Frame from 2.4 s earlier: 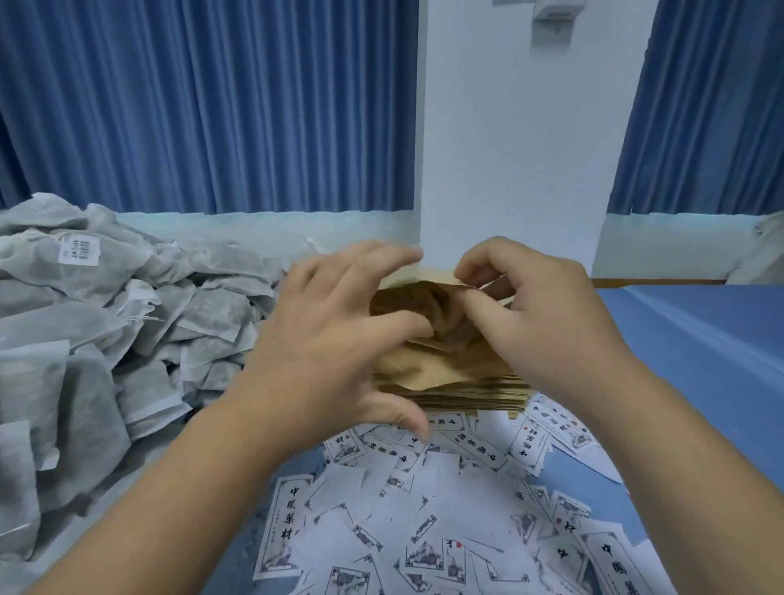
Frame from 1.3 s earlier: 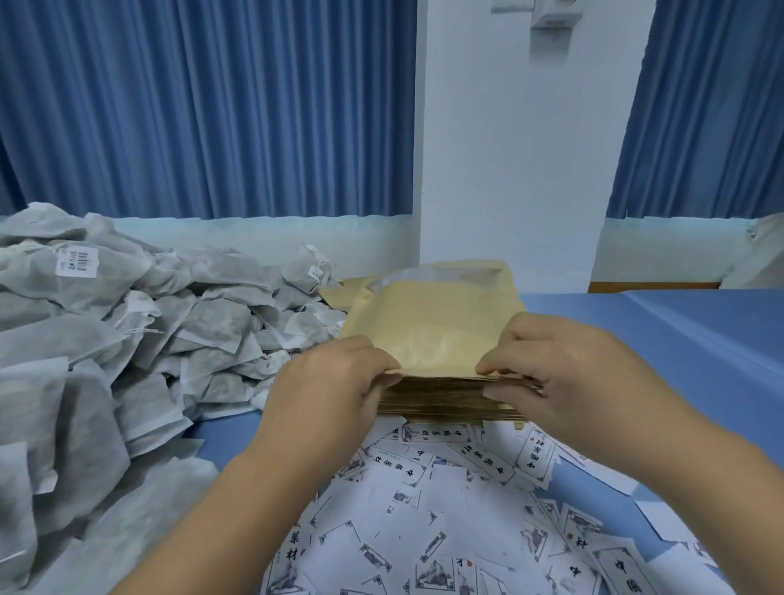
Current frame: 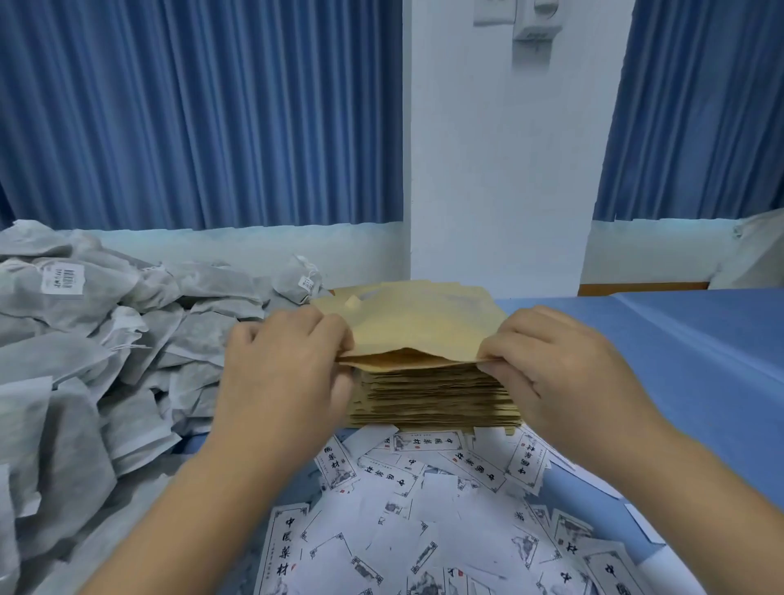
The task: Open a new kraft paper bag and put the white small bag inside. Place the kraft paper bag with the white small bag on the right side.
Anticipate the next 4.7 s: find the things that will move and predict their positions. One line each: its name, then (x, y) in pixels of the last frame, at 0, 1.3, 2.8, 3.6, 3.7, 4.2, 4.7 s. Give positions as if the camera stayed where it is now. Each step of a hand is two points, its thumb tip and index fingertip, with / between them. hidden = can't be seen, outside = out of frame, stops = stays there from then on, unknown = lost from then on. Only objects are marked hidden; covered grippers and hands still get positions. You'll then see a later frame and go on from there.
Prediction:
kraft paper bag: (414, 325) (419, 336) (520, 330) outside outside stops
kraft paper bag: hidden hidden (404, 312) (404, 312) (404, 312) (404, 312) (431, 316)
left hand: (342, 370)/(338, 361) (402, 382)/(384, 399) (437, 411)/(444, 353) outside outside (697, 379)/(710, 377) (371, 367)/(382, 361)
right hand: (492, 355)/(492, 363) (456, 376)/(462, 395) (607, 441)/(580, 368) outside outside (736, 377)/(732, 378) (467, 343)/(478, 302)

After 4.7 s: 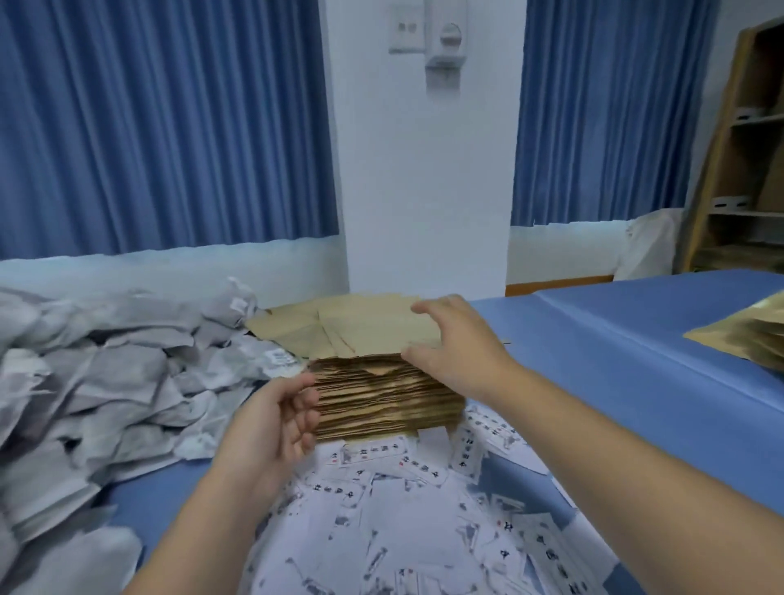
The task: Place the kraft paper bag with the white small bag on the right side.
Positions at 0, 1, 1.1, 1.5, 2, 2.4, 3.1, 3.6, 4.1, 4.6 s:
kraft paper bag: (374, 326) (363, 333) (361, 330) (361, 332) (358, 336) (357, 339) (345, 342) (364, 353) (348, 337) (345, 357)
left hand: (311, 384)/(321, 377) (370, 351)/(396, 370) (362, 348)/(387, 364) (367, 353)/(379, 363) (369, 378)/(379, 372) (360, 388)/(383, 375) (340, 376)/(361, 350) (348, 397)/(352, 400) (314, 365)/(318, 352) (314, 400)/(313, 402)
right hand: (402, 350)/(410, 310) (366, 365)/(367, 368) (359, 376)/(349, 369) (371, 368)/(363, 363) (373, 350)/(371, 363) (377, 343)/(375, 359) (362, 369)/(333, 346) (398, 329)/(375, 328) (329, 376)/(336, 389) (362, 327)/(353, 336)

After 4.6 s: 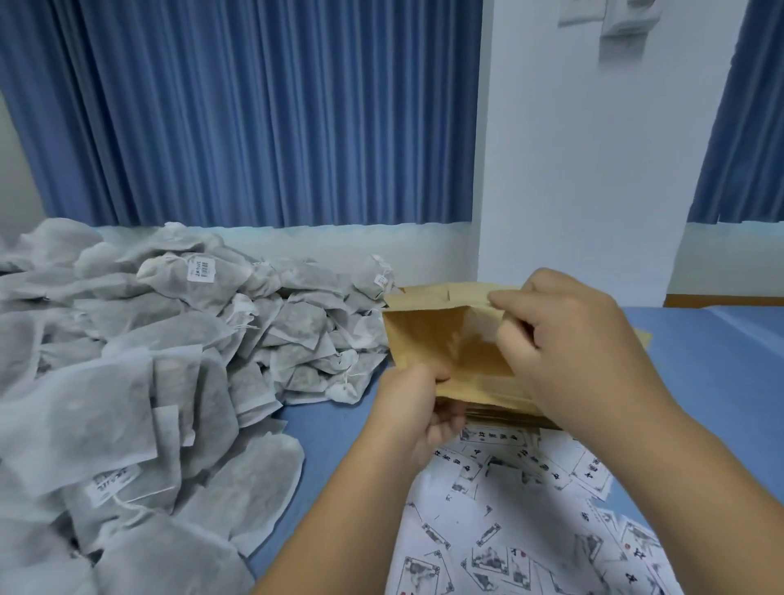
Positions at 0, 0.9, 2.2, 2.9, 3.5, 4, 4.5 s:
kraft paper bag: (463, 343) (448, 343) (444, 334) (467, 321) (470, 331) (472, 329) (464, 332)
small white sachet: (172, 337) (136, 352) (321, 346) (420, 364) (414, 342) (409, 322) (443, 358)
left hand: (447, 376)/(447, 378) (207, 378)/(176, 363) (344, 369)/(333, 305) (393, 368)/(415, 335) (471, 373)/(447, 363) (414, 281)/(406, 288) (454, 318)/(409, 332)
right hand: (510, 316)/(498, 324) (435, 353)/(427, 360) (468, 333)/(451, 337) (483, 317)/(456, 311) (475, 321)/(461, 321) (492, 309)/(464, 313) (480, 313)/(450, 311)

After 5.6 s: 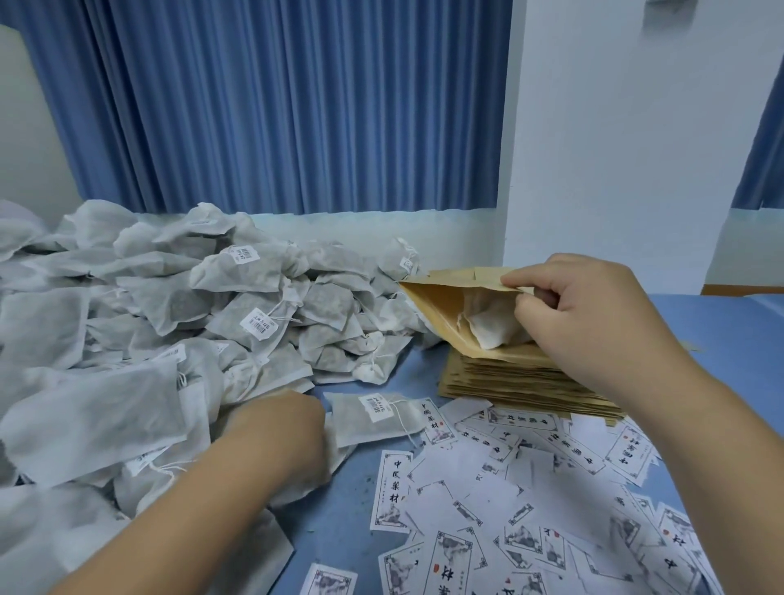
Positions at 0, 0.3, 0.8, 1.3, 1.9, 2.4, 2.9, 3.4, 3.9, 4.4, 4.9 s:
kraft paper bag: (490, 313) (491, 315) (484, 315) (488, 312) (491, 315) (489, 315) (492, 311) (506, 306) (521, 310) (499, 309) (478, 314)
pair of small white sachets: (349, 429) (356, 433) (396, 415) (392, 407) (372, 457) (377, 458) (376, 423) (479, 335) (520, 315) (502, 316) (486, 317)
left hand: (321, 454)/(310, 431) (312, 447)/(302, 436) (402, 388)/(388, 369) (391, 430)/(382, 386) (365, 413)/(383, 388) (357, 466)/(378, 424) (365, 440)/(365, 412) (461, 349)/(467, 305) (532, 351)/(517, 282) (493, 307)/(490, 325) (302, 288)/(305, 265)
right hand: (529, 294)/(491, 293) (528, 297)/(495, 297) (516, 305)/(483, 298) (525, 298)/(492, 287) (527, 299)/(494, 287) (524, 303)/(493, 293) (525, 297)/(493, 287) (527, 294)/(495, 285) (544, 270)/(508, 259) (532, 265)/(498, 256) (511, 286)/(487, 271)

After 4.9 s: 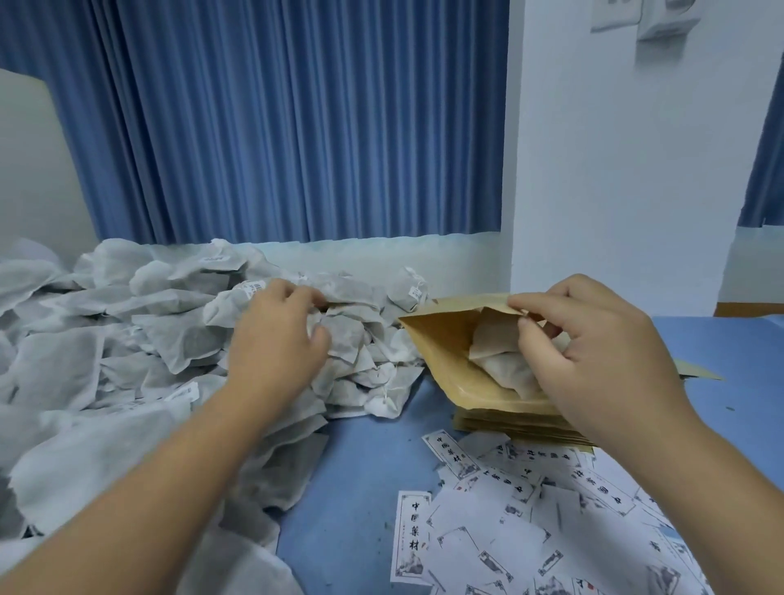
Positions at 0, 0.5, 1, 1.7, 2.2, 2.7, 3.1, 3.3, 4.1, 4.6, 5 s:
kraft paper bag: (496, 350) (493, 350) (514, 349) (526, 341) (536, 338) (547, 345) (540, 357) (561, 338) (558, 355) (552, 351) (553, 345)
pair of small white sachets: (505, 353) (501, 353) (527, 370) hidden hidden hidden hidden hidden hidden hidden hidden
small white sachet with barcode tag: (235, 303) (260, 315) (454, 387) hidden hidden (565, 355) (545, 363) (534, 343) (550, 352) stops
white printed paper label: hidden hidden hidden hidden hidden hidden hidden hidden (492, 490) (593, 385) (582, 378)
left hand: (316, 323)/(318, 300) (291, 316)/(285, 290) (451, 388)/(465, 338) (513, 365)/(520, 340) (523, 316)/(521, 299) (537, 304)/(520, 277) (486, 334)/(510, 310) (486, 336)/(504, 314) (493, 338)/(510, 317) (509, 335)/(522, 313) (531, 336)/(542, 314)
right hand: (528, 321)/(503, 306) (531, 323)/(505, 310) (536, 317)/(510, 306) (539, 307)/(512, 297) (565, 282)/(535, 263) (588, 292)/(566, 277) (559, 317)/(547, 282) (502, 398)/(499, 404) (504, 469)/(510, 468) (607, 384)/(609, 391) (600, 378)/(588, 386)

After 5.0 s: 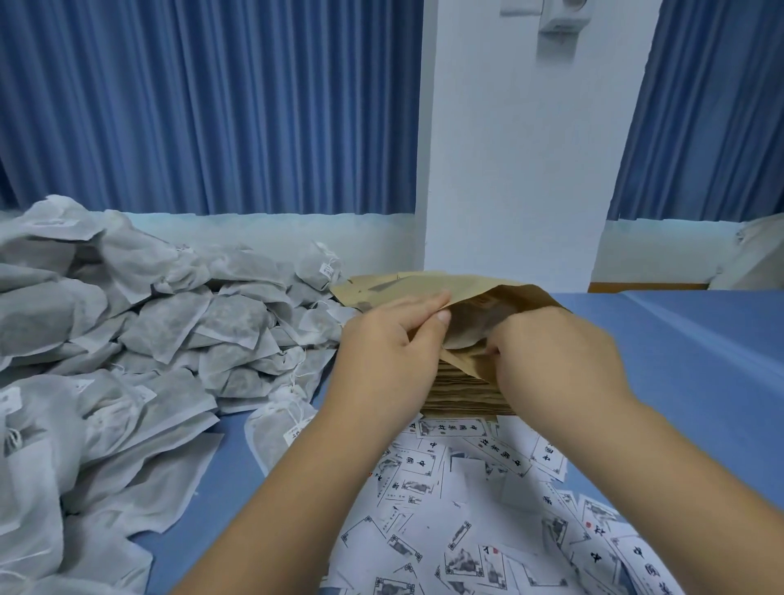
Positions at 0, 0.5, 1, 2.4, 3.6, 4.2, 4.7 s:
kraft paper bag: (466, 319) (467, 322) (451, 314) (459, 318) (466, 320) (465, 320) (612, 302)
left hand: (444, 311)/(455, 287) (408, 300)/(434, 290) (450, 377)/(463, 342) (375, 339)/(380, 325) (453, 371)/(446, 373) (439, 354)/(431, 363) (514, 375)/(546, 351)
right hand: (507, 350)/(496, 358) (498, 408)/(491, 344) (517, 358)/(519, 363) (571, 344)/(549, 340) (510, 364)/(505, 373) (551, 293)/(553, 331) (652, 387)/(643, 342)

